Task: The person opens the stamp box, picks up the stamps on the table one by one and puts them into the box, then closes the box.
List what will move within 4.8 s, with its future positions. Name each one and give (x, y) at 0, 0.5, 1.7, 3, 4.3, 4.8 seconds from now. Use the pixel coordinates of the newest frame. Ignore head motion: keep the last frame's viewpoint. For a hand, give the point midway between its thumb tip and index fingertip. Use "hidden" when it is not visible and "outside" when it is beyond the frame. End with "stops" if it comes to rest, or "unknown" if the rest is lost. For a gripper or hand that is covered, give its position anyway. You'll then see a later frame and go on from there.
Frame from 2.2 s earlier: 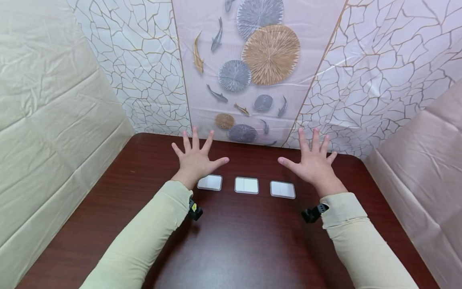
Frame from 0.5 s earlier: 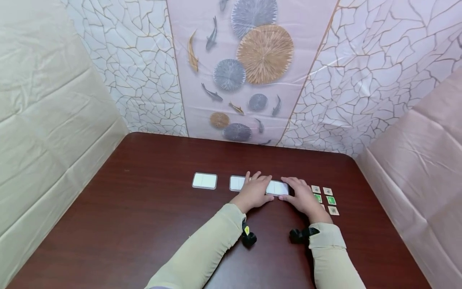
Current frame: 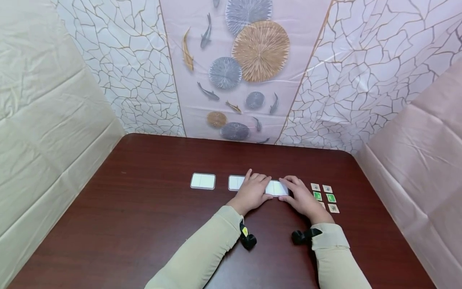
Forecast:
clear plastic stamp box lid: (276, 188) (277, 188) (279, 180) (275, 167) stops
left hand: (276, 186) (275, 186) (275, 183) (274, 183) (274, 183) (260, 181)
right hand: (283, 186) (282, 186) (287, 182) (281, 167) stops

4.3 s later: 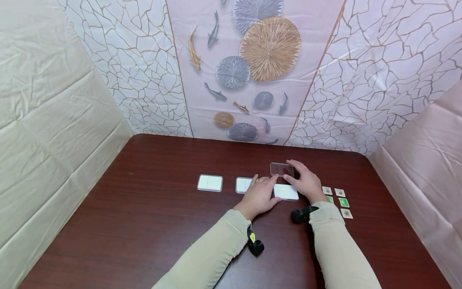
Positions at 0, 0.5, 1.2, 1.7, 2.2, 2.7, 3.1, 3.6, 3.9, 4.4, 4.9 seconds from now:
clear plastic stamp box lid: (245, 185) (245, 185) (245, 185) (248, 188) (249, 188) (249, 188) (249, 188) (249, 188) (249, 187) (252, 185) (252, 175)
left hand: (283, 186) (268, 183) (251, 182) (252, 184) (252, 185) (252, 185) (252, 185) (253, 184) (252, 185) (249, 183) (248, 182)
right hand: (290, 168) (293, 168) (262, 182) (259, 186) (259, 186) (259, 186) (259, 186) (259, 186) (259, 187) (262, 185) (263, 174)

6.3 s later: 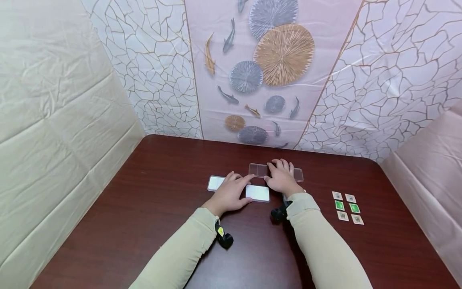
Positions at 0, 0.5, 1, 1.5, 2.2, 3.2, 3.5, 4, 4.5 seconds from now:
clear plastic stamp box lid: (217, 183) (217, 183) (217, 183) (217, 183) (217, 183) (225, 187) (227, 190) (229, 190) (230, 186)
right hand: (271, 169) (298, 165) (294, 192) (291, 193) (279, 188) (238, 187) (234, 190) (234, 192) (236, 187)

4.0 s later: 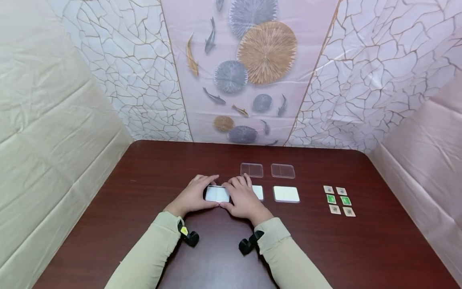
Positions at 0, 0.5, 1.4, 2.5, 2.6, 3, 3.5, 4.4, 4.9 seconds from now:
clear plastic stamp box lid: (218, 193) (220, 189) (221, 173) stops
left hand: (223, 189) (219, 187) (218, 187) (219, 186) (220, 186) (221, 186) (240, 190) (280, 192) (283, 192)
right hand: (226, 193) (228, 189) (227, 173) (257, 158) (267, 157) (314, 167) (342, 183) (333, 187) (332, 187)

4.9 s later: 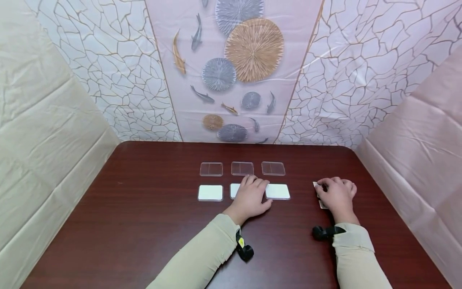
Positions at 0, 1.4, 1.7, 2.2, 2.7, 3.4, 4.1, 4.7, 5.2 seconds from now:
beige postage stamp: (316, 185) (316, 184) (319, 182) (304, 183) (286, 187) (272, 191) stops
right hand: (321, 183) (322, 182) (323, 178) (309, 179) (292, 183) (277, 186) (276, 188) (277, 186) (313, 180)

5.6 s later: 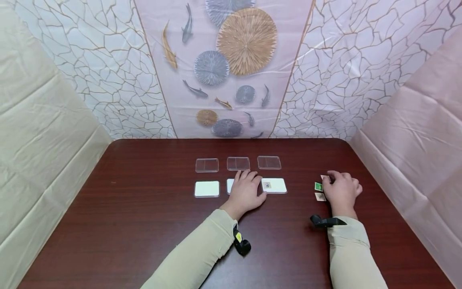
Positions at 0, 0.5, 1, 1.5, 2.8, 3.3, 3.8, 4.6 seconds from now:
beige postage stamp: (325, 178) (325, 178) (326, 178) (327, 177) (295, 178) (280, 185) stops
right hand: (330, 174) (329, 175) (331, 175) (335, 174) (301, 175) (286, 180) stops

